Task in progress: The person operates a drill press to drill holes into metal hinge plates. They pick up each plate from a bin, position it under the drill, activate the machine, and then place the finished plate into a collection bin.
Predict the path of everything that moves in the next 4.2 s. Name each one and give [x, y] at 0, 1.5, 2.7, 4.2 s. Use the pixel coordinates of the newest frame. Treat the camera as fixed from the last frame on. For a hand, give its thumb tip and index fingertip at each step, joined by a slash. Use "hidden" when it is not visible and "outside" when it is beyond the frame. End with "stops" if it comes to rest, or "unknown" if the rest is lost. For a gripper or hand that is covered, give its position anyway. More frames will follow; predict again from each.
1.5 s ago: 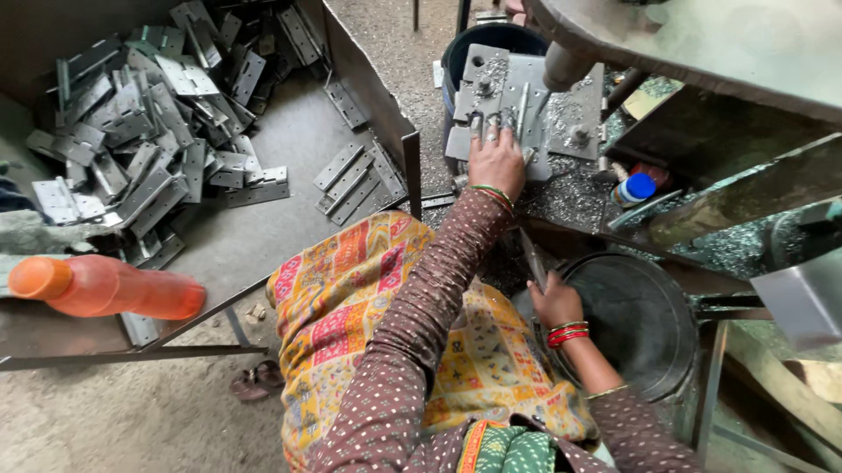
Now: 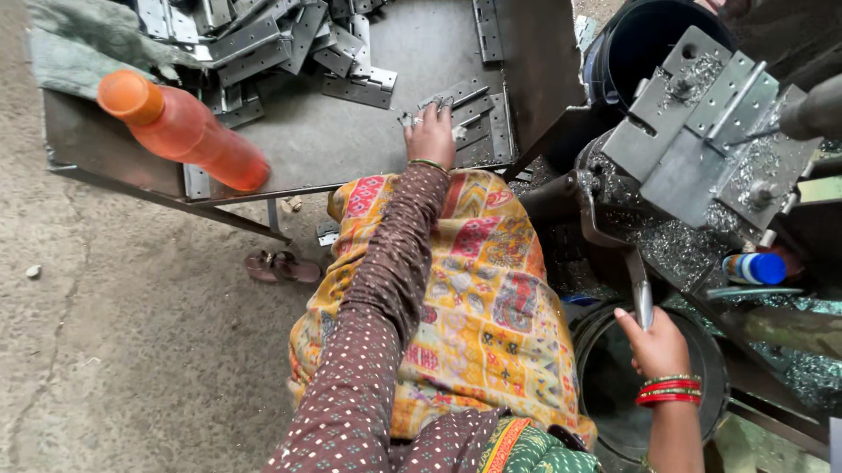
drill press feed lever: [642, 296] [657, 306] stops
steel hinge plate: hidden outside [682, 52] [479, 145]
steel hinge plate: [451, 105] [424, 134] [432, 148] hidden
left hand: [447, 118]/[448, 98] [428, 133]/[427, 127] [466, 136]/[458, 117] [453, 159]/[431, 131]
right hand: [619, 312]/[633, 331] [612, 299]/[654, 275] [739, 59]/[761, 54] [506, 189]/[498, 162]

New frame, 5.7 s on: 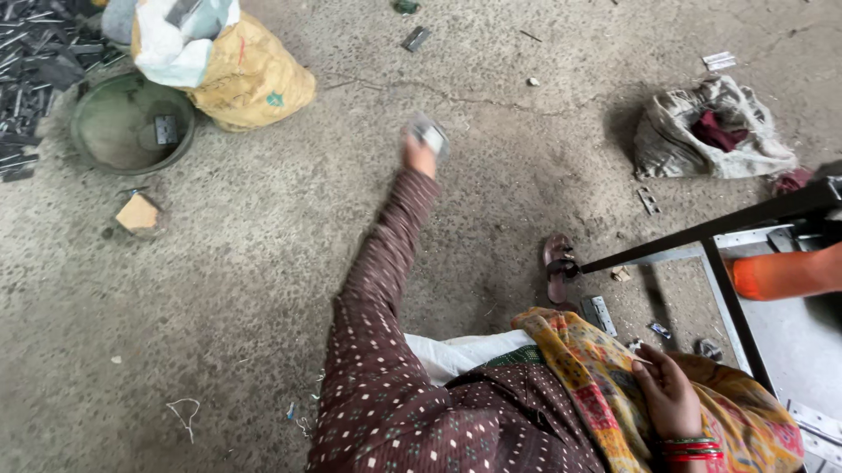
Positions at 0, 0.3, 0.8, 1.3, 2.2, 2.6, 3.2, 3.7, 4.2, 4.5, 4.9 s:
steel hinge plate: hidden hidden [700, 385] [673, 383] [642, 341] [669, 323] outside outside outside outside outside
left hand: [431, 141]/[428, 122] [563, 303]/[576, 284] [582, 322]/[619, 322] [681, 385]/[700, 402] [670, 343]/[690, 340] [683, 315]/[700, 321] outside outside outside outside outside
right hand: [638, 366]/[642, 349] [595, 380]/[602, 362] [555, 379]/[551, 353] [528, 358]/[516, 351] [532, 350]/[523, 332] [543, 317]/[535, 305] outside outside outside outside outside

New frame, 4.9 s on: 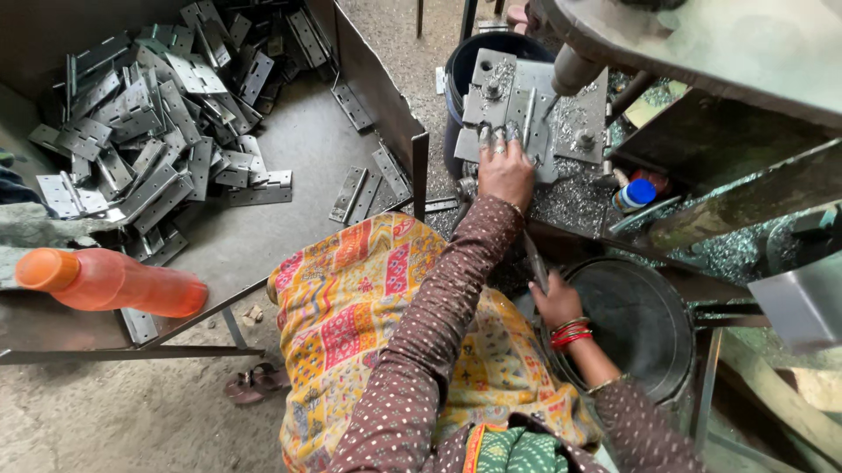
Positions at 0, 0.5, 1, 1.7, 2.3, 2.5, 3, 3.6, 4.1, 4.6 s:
drill press feed lever: [535, 263] [535, 264] [535, 268] [540, 244] [541, 250] [541, 248] [534, 263] [542, 253] stops
steel hinge plate: [528, 118] [533, 103] [534, 90] [541, 178] [494, 140] [526, 144] [526, 137] [527, 119] [530, 108] [532, 103]
left hand: [519, 158]/[516, 152] [522, 155]/[521, 151] [518, 137]/[518, 138] [522, 191]/[520, 184] [510, 176]/[481, 155] [523, 176]/[512, 162] [514, 171]/[511, 162] [511, 168]/[512, 163] [515, 157]/[515, 150] [515, 158]/[518, 149]

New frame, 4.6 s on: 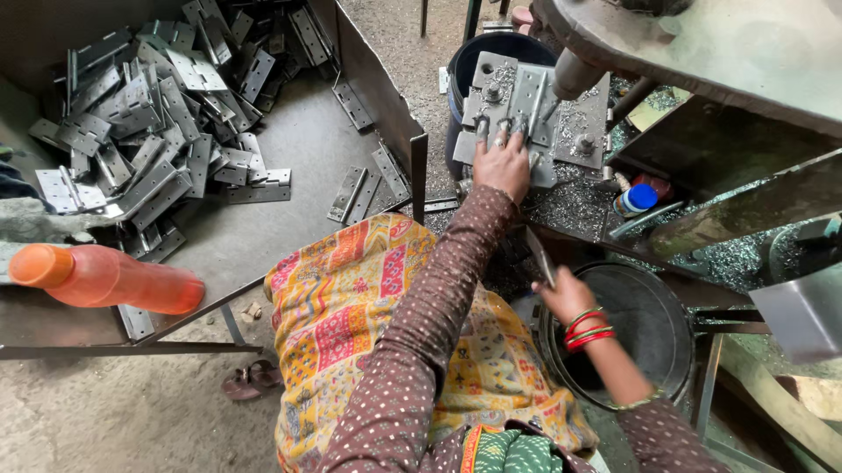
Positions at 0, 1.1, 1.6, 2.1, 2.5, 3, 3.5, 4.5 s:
drill press feed lever: [541, 258] [627, 251] [680, 264] [652, 267] [573, 257] [535, 250] [530, 267] [537, 257]
steel hinge plate: [534, 105] [541, 89] [541, 89] [541, 89] [541, 89] [541, 89] [536, 77] hidden
steel hinge plate: [354, 196] [361, 194] [383, 189] [369, 211] [433, 168] [519, 159] [522, 148] [527, 122]
left hand: [518, 159]/[521, 150] [360, 188]/[357, 181] [395, 176]/[395, 160] [376, 202]/[381, 196] [406, 162]/[398, 145] [524, 202]/[496, 171] [510, 198]/[507, 181] [519, 160]/[516, 158]
right hand: [532, 281]/[554, 279] [618, 276]/[639, 283] [668, 290]/[684, 295] [642, 295]/[662, 299] [565, 280]/[588, 281] [526, 274]/[553, 273] [525, 291]/[547, 290] [531, 281]/[551, 278]

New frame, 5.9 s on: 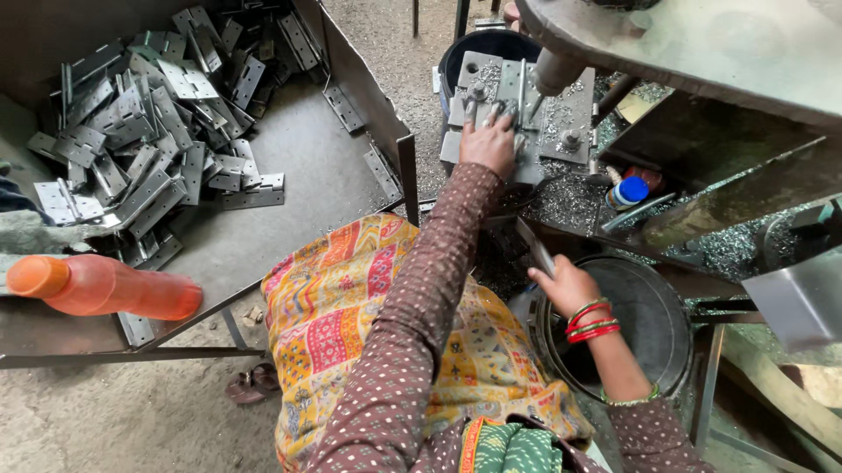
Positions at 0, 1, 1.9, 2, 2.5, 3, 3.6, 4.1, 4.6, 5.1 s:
drill press feed lever: [535, 248] [532, 247] [542, 247] [539, 252] [542, 249] [544, 249] [599, 220] [632, 224] [681, 230] hidden
steel hinge plate: [520, 95] [492, 138] [518, 127] [518, 120] [526, 102] [527, 86] stops
left hand: [509, 138]/[510, 142] [493, 161]/[470, 140] [517, 158]/[510, 150] [518, 154]/[513, 150] [523, 144]/[522, 139] [519, 134]/[518, 135] [472, 199]/[458, 183] [407, 177]/[395, 164] [396, 210]/[399, 193] [397, 193]/[401, 177]
right hand: [532, 273]/[555, 276] [525, 270]/[548, 271] [537, 276]/[561, 274] [532, 277]/[553, 277] [536, 275]/[561, 278] [537, 275]/[563, 278] [596, 242]/[627, 238] [487, 203]/[480, 165] outside outside

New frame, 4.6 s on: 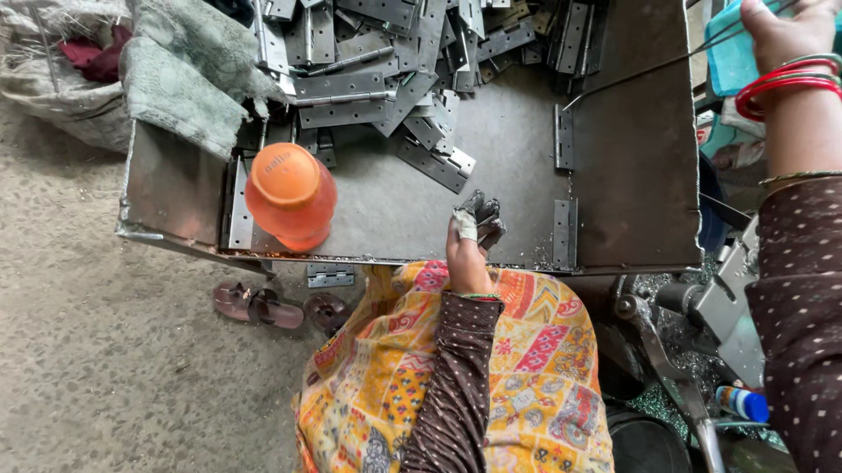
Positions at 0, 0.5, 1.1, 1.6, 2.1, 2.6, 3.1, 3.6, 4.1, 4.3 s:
bent wire hook: [664, 63] [689, 11] [472, 184] outside outside [349, 113] [370, 124] [558, 86] [528, 137] [528, 137]
heap of steel hinge plates: [375, 72] [375, 72] [375, 72] [375, 72] [372, 30] [404, 120] [486, 170] stops
left hand: [465, 216]/[476, 201] [477, 202]/[489, 189] [463, 224]/[455, 193] [352, 31]/[348, 22] [320, 43]/[315, 44] [334, 167]/[338, 149] [351, 204]/[351, 174] [559, 124]/[543, 86] [357, 100]/[327, 67] [311, 167]/[275, 148]
right hand: outside [741, 119]/[752, 118] [557, 210]/[565, 174] [594, 164]/[635, 126] [587, 172]/[623, 134] [569, 143]/[605, 110] [565, 143]/[600, 110] [571, 149]/[598, 109] [569, 148]/[604, 134] [580, 153]/[605, 163]

